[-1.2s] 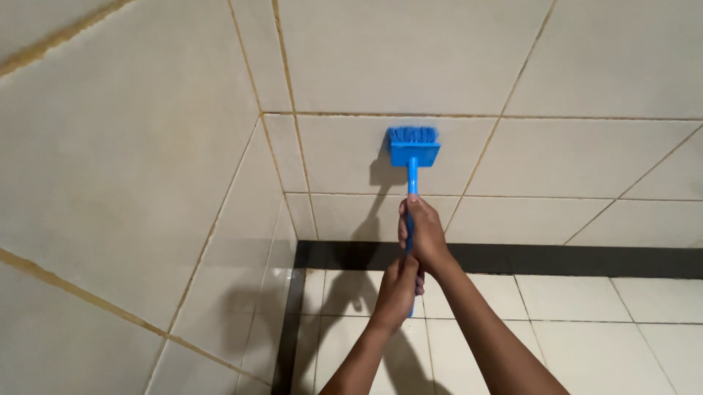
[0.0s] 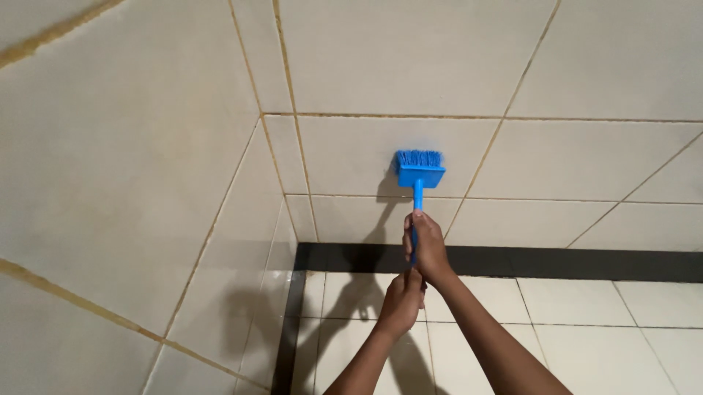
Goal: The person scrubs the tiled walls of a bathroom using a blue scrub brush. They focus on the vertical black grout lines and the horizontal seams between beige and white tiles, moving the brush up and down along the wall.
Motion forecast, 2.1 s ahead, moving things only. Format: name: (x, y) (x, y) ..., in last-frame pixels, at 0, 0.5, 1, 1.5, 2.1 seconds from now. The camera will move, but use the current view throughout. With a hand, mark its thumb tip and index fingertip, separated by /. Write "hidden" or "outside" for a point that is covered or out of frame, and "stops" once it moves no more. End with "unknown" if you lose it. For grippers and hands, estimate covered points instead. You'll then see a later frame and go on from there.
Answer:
blue scrub brush: (418, 194) (428, 190) (444, 182) (460, 174) (465, 170)
left hand: (415, 267)/(423, 292) (428, 264)/(436, 289) (439, 262)/(445, 283) (449, 269)/(448, 290) (449, 266)/(448, 287)
right hand: (418, 210)/(407, 228) (429, 205)/(418, 224) (445, 195)/(431, 215) (461, 188)/(445, 208) (466, 183)/(448, 204)

